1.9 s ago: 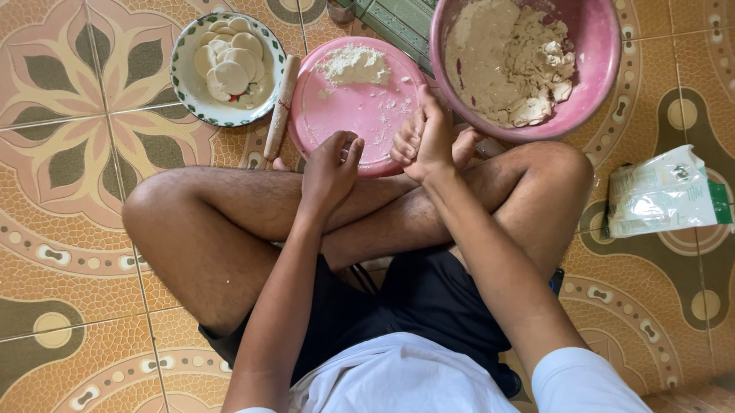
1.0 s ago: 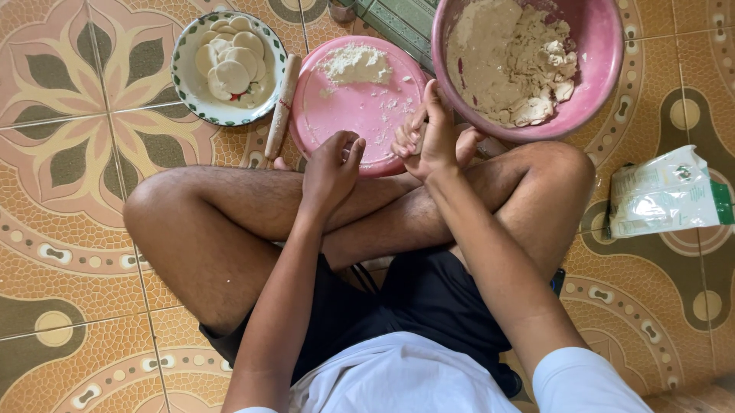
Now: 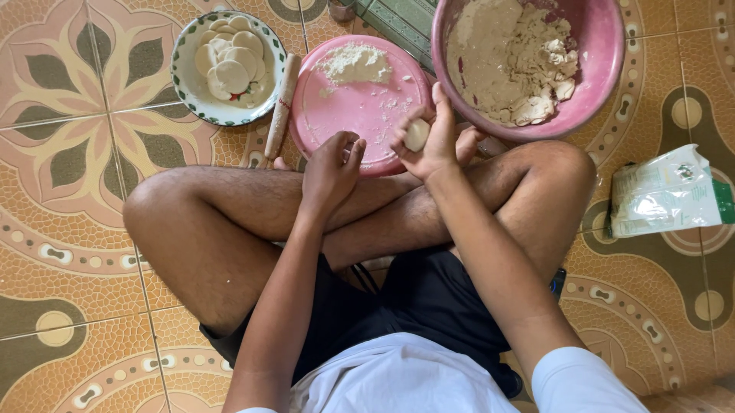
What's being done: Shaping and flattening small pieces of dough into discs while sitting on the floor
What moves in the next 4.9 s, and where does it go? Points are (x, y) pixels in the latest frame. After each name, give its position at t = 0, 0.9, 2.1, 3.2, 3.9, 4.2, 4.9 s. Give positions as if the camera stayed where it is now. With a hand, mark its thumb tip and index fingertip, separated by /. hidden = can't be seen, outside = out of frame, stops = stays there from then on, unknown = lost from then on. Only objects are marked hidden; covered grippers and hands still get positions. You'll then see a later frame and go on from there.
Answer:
small white dough piece: (417, 134) (391, 117) (400, 119) (417, 140) (407, 125) (417, 140) (411, 118)
right hand: (443, 84)/(416, 115) (409, 102)/(398, 96) (412, 88)/(402, 105) (448, 84)/(429, 130) (434, 81)/(403, 98) (451, 77)/(429, 128) (432, 79)/(400, 93)

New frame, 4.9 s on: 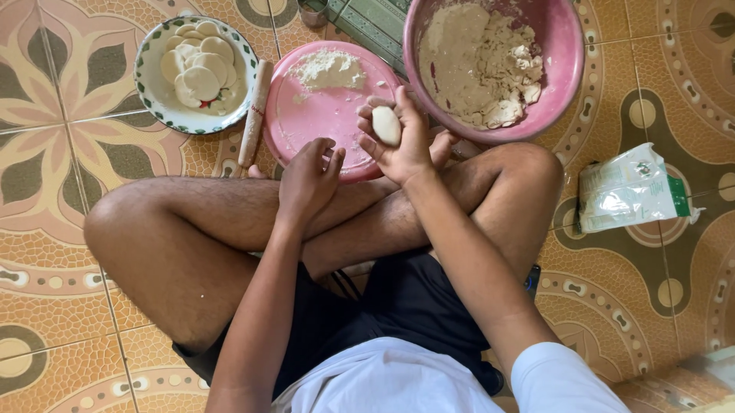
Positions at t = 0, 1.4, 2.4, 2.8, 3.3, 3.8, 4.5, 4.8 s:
small white dough piece: (387, 125) (391, 149) (389, 149) (370, 111) (391, 138) (377, 126) (377, 132) (377, 135)
right hand: (406, 86)/(376, 100) (412, 86)/(403, 135) (415, 88)/(400, 134) (386, 96)/(368, 102) (411, 86)/(392, 127) (386, 99)/(368, 104) (405, 85)/(391, 131) (386, 100)/(376, 112)

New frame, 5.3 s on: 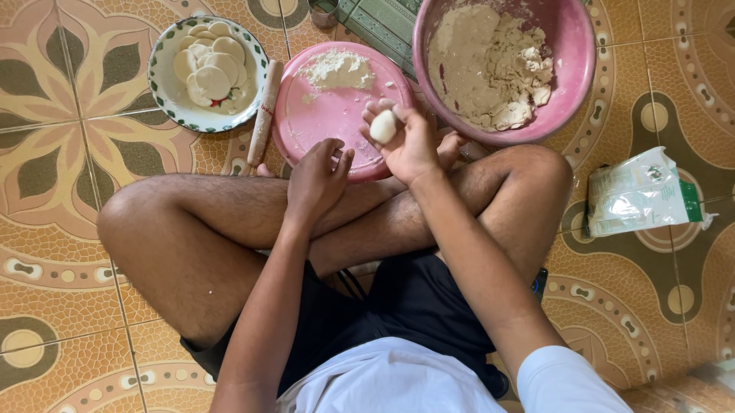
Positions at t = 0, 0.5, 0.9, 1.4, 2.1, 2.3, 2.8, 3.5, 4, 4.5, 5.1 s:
small white dough piece: (384, 126) (399, 141) (385, 127) (396, 144) (385, 126) (388, 134) (400, 143) (399, 141) (389, 131) (379, 142) (381, 124)
right hand: (398, 104)/(387, 100) (422, 88)/(400, 124) (409, 91)/(388, 105) (420, 87)/(394, 134) (400, 88)/(371, 105) (411, 90)/(383, 108) (427, 92)/(394, 115) (420, 87)/(406, 128) (405, 102)/(399, 115) (407, 93)/(372, 114) (391, 106)/(385, 102)

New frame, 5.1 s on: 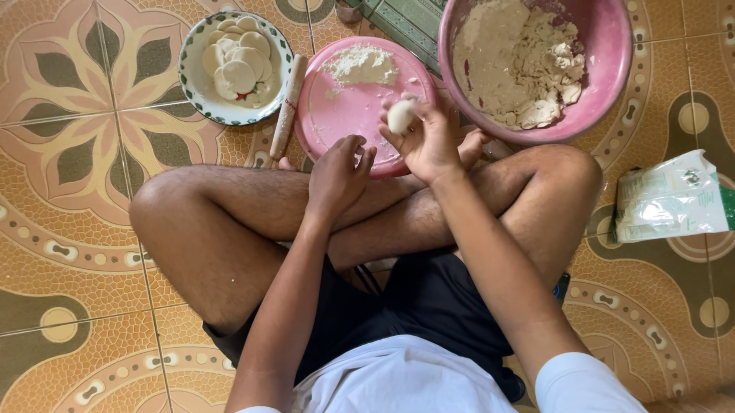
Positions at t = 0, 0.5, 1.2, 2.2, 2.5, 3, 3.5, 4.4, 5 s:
small white dough piece: (401, 116) (418, 134) (414, 123) (416, 118) (428, 138) (413, 114) (418, 120) (405, 118) (419, 123)
right hand: (412, 97)/(405, 93) (439, 83)/(416, 121) (439, 85)/(406, 98) (432, 86)/(407, 101) (458, 85)/(431, 123) (433, 96)/(413, 100) (448, 81)/(405, 108) (389, 114)/(391, 115) (435, 84)/(419, 130)

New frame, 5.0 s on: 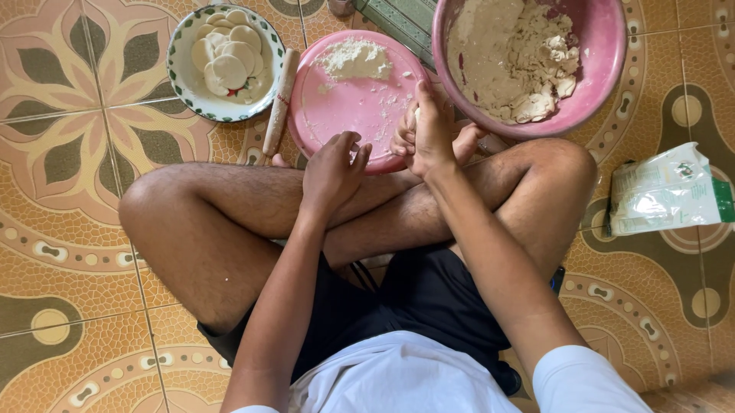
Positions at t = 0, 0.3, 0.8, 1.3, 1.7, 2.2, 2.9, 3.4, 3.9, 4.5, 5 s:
small white dough piece: (416, 118) (398, 119) (418, 131) (396, 115) (415, 133) (388, 114) (398, 117) (405, 120) (421, 136) (412, 124) (403, 125)
right hand: (431, 78)/(416, 126) (402, 90)/(395, 92) (436, 79)/(416, 120) (402, 90)/(392, 95) (431, 80)/(418, 124) (394, 93)/(387, 89) (433, 80)/(428, 128) (434, 78)/(398, 95) (451, 83)/(434, 125) (445, 76)/(413, 102) (441, 83)/(405, 103)

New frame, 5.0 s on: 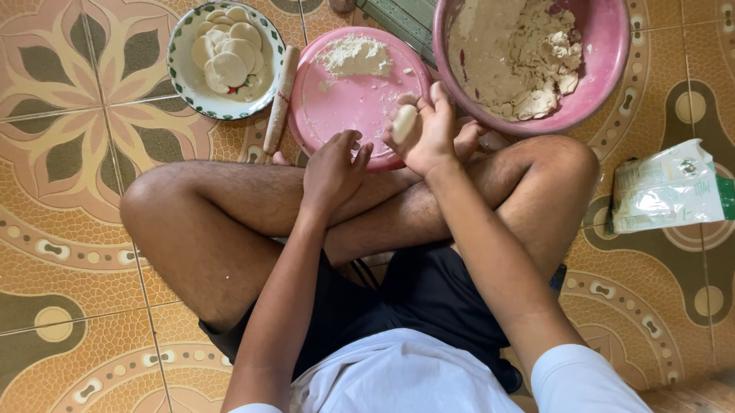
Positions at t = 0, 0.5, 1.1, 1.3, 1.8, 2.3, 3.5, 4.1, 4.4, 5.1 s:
small white dough piece: (404, 123) (408, 129) (405, 126) (391, 117) (414, 134) (397, 106) (371, 132) (368, 131) (365, 137) (373, 129)
left hand: (369, 149)/(359, 139) (368, 149)/(358, 139) (368, 147)/(359, 139) (369, 146)/(358, 138) (369, 147)/(358, 139) (368, 145)/(359, 137) (383, 153)/(375, 144) (370, 141)/(366, 128) (359, 135)/(358, 132) (375, 144)/(370, 143)
right hand: (442, 80)/(406, 100) (433, 76)/(397, 101) (425, 77)/(399, 94) (396, 90)/(384, 92) (440, 71)/(416, 117) (410, 81)/(402, 86) (378, 114)/(369, 92) (364, 133)/(372, 135) (362, 145)/(369, 137) (373, 123)/(380, 129)

